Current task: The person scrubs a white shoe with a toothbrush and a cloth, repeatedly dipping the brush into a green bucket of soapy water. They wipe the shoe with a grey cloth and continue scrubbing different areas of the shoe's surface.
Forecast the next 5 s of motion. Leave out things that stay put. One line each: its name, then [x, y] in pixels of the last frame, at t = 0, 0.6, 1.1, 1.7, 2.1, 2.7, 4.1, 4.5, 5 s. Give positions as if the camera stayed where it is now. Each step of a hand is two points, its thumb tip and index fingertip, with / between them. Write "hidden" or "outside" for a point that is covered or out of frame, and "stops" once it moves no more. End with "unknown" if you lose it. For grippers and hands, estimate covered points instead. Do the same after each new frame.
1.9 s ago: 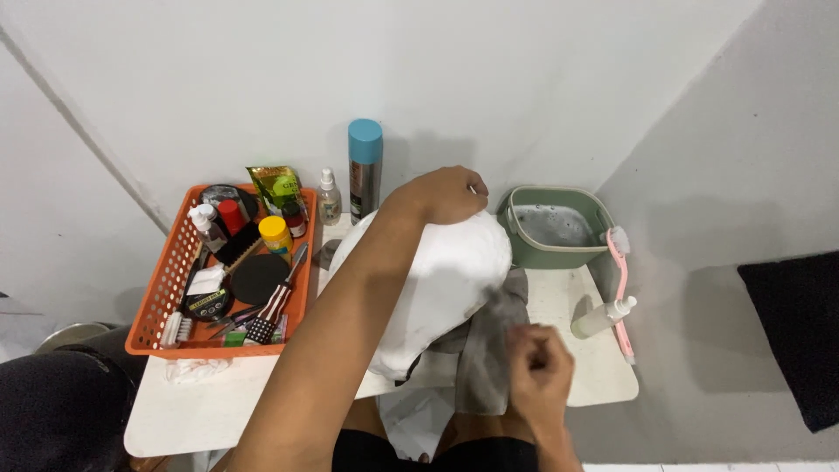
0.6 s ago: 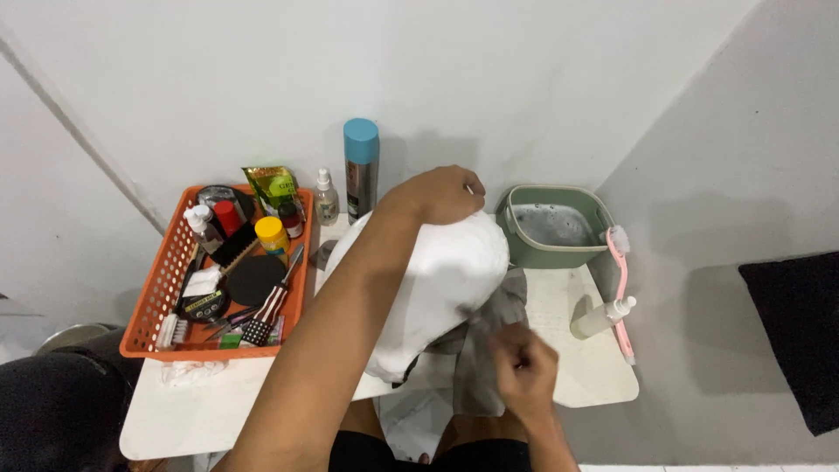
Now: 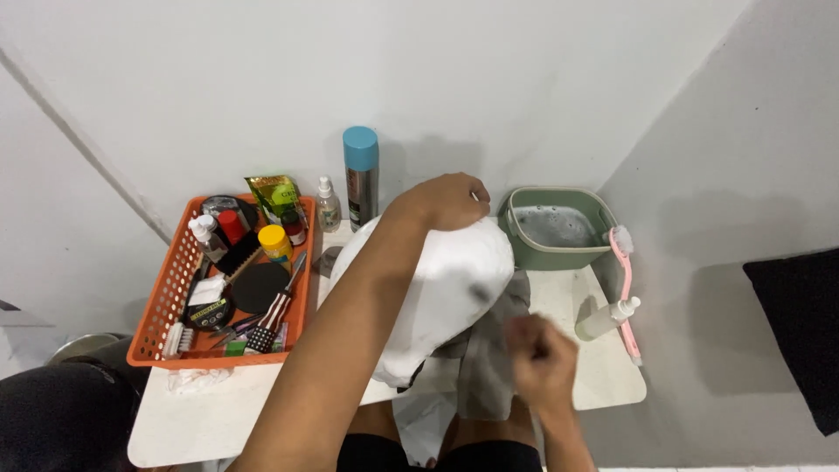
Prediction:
clear toothbrush: [505, 319] [513, 304] [486, 321] [478, 330] [505, 298] [487, 303] [466, 303] [424, 343] [435, 334]
left hand: [480, 208]/[487, 205] [485, 213]/[491, 209] [487, 213]/[491, 207] [488, 216]/[495, 222] [487, 216]/[485, 226] [486, 219]/[478, 225] [486, 214]/[484, 217] [482, 213]/[482, 221] [474, 217]/[467, 209]
right hand: [514, 330]/[521, 353] [512, 317]/[511, 317] [494, 328]/[488, 332] [497, 346]/[500, 346] [536, 311]/[539, 314] [537, 317]/[542, 321] [530, 315]/[533, 318] [494, 354]/[497, 353] [507, 342]/[504, 347]

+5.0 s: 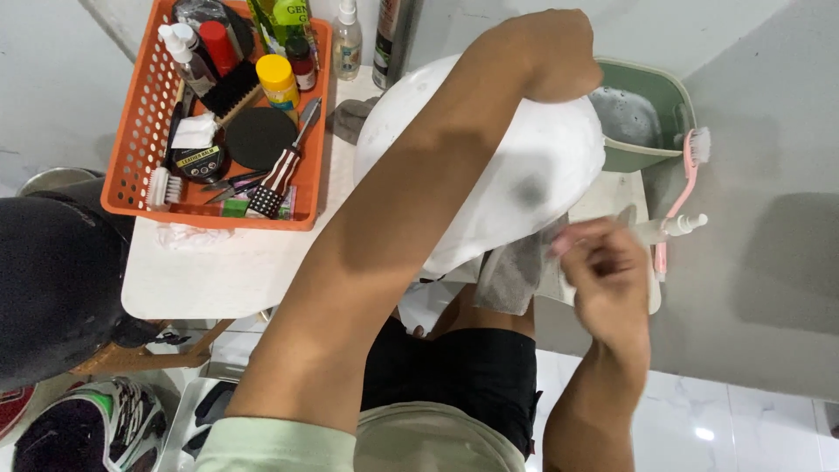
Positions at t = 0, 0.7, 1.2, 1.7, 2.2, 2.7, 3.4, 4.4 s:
clear toothbrush: [551, 231] [545, 222] [513, 260] [622, 152] [623, 168] stops
grey cloth: [511, 271] [511, 271] [511, 271] [511, 271] [534, 245] [641, 169] [614, 236] [487, 276]
left hand: [558, 79]/[556, 65] [564, 74]/[557, 87] [577, 69]/[568, 88] [574, 69]/[565, 59] [579, 72]/[566, 64] [578, 86]/[578, 91] [559, 72]/[561, 88] [555, 52]/[568, 63]
right hand: [562, 242]/[561, 248] [551, 244]/[549, 246] [517, 269]/[511, 268] [611, 178]/[620, 166] [536, 230]/[531, 226] [627, 113]/[607, 106] [664, 225]/[641, 204] [401, 311]/[393, 275]

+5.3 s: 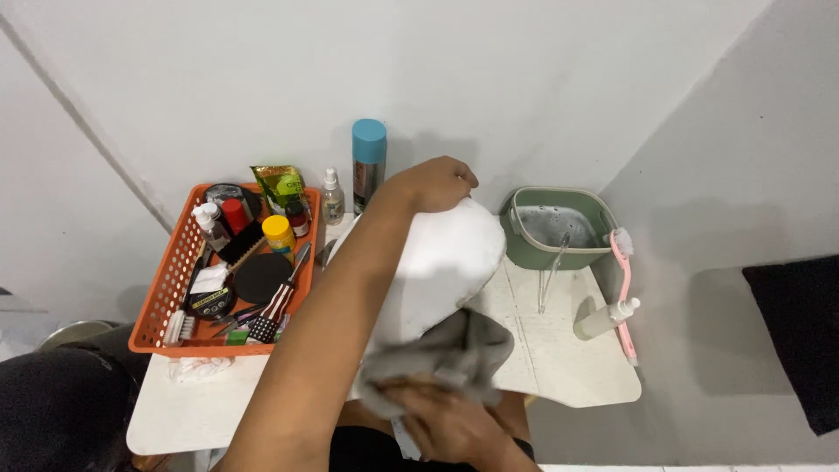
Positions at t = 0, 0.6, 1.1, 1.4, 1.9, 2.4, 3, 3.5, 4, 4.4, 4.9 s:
white helmet-like shell: [417, 273] [416, 277] [421, 291] [446, 269] [426, 267] [443, 272] [432, 269] stops
grey cloth: [443, 359] [467, 360] [485, 367] stops
small translucent spray bottle: [604, 320] [604, 320] [604, 320] [604, 320] [604, 320] [604, 320] [579, 316] [541, 307] [535, 315] [612, 307] [626, 321]
left hand: [458, 186]/[476, 187] [462, 190]/[480, 189] [479, 204]/[496, 202] [500, 200]/[530, 183] [500, 195]/[505, 193] [514, 211]/[497, 221] [501, 214]/[502, 222] [501, 215]/[505, 216] [500, 212]/[506, 214] [502, 215]/[501, 203] [500, 213]/[499, 202]
right hand: [404, 415]/[377, 388] [491, 333]/[513, 304] [435, 322]/[442, 302] [415, 331]/[421, 296] [388, 336]/[398, 325] [600, 332]/[642, 329] [558, 324]/[598, 269] [508, 304]/[518, 267] [499, 317]/[506, 280] [573, 294]/[603, 268] [591, 304]/[622, 302]

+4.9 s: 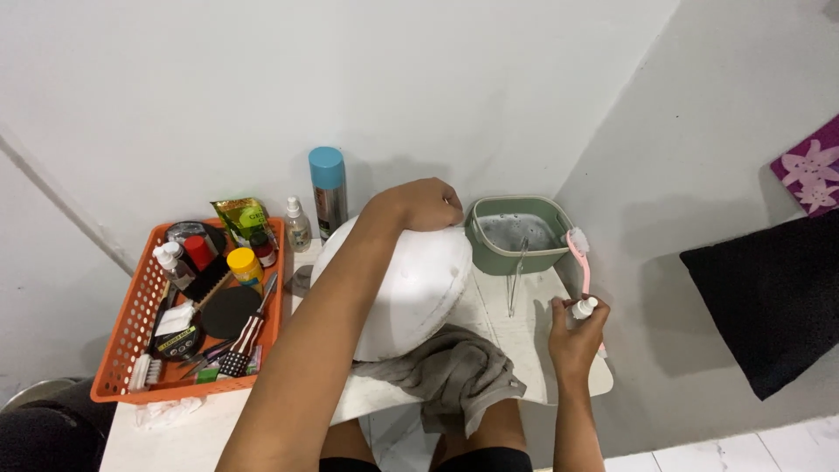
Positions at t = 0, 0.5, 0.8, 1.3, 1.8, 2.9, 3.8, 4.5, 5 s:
clear toothbrush: [516, 274] [516, 274] [520, 242] [512, 239] [503, 263] [474, 307] [454, 343] [458, 321] [444, 317]
small translucent spray bottle: [577, 313] [559, 313] stops
left hand: [455, 224]/[455, 215] [451, 221]/[450, 209] [447, 220]/[449, 208] [449, 221]/[451, 212] [435, 212]/[447, 213] stops
right hand: [555, 303]/[583, 297] [502, 306]/[533, 282] [520, 267]/[525, 250] [527, 235]/[525, 237] [514, 281]/[510, 280] [493, 321]/[484, 326] [459, 357]/[454, 356] [496, 336]/[479, 342] [464, 345]/[458, 347]

